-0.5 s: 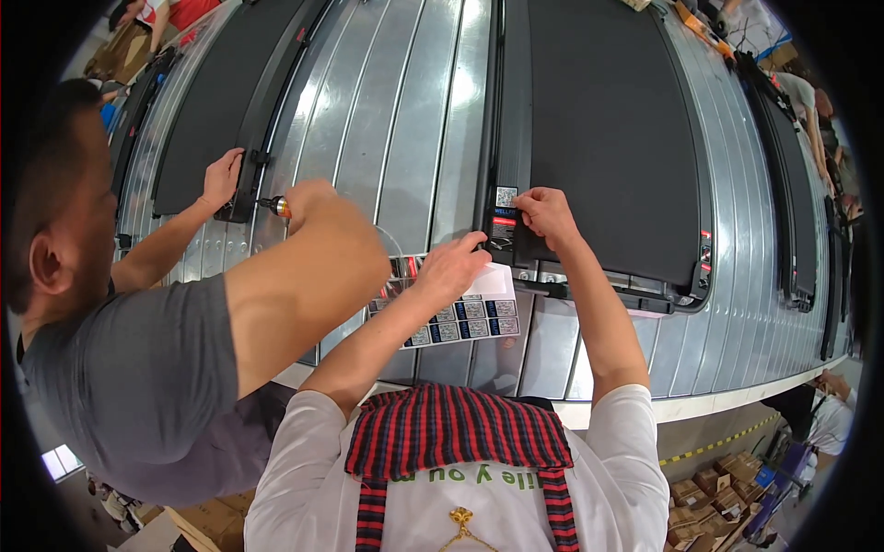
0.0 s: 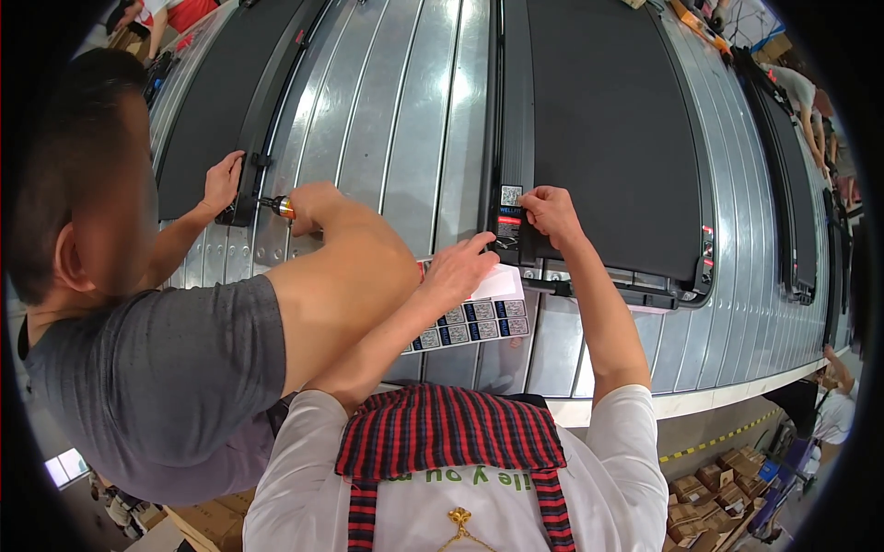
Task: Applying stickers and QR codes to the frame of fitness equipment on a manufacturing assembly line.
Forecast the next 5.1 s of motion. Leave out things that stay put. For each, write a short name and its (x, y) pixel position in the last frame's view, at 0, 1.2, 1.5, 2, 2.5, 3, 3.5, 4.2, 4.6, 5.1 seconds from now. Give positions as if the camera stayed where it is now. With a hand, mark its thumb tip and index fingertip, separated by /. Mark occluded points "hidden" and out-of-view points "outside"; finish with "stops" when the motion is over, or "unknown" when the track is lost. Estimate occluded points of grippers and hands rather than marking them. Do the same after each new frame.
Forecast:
sheet of QR code and label stickers: (459, 302) (463, 297) (468, 302) (473, 304) (471, 305) (461, 307) (447, 318) (312, 356) (288, 358) (323, 290)
left hand: (487, 269)/(490, 263) (505, 260)/(502, 250) (506, 255)/(502, 247) (506, 252)/(502, 246) (506, 253)/(504, 246) (506, 258)/(504, 250) (513, 248)/(516, 245) (289, 275)/(297, 278) (285, 276)/(288, 277) (280, 405)/(280, 397)
right hand: (522, 200)/(522, 206) (524, 204)/(523, 210) (524, 205)/(523, 209) (523, 206)/(522, 209) (524, 206)/(526, 209) (527, 208)/(530, 212) (520, 218)/(516, 194) (404, 296)/(398, 283) (348, 345)/(353, 331) (371, 281)/(380, 266)

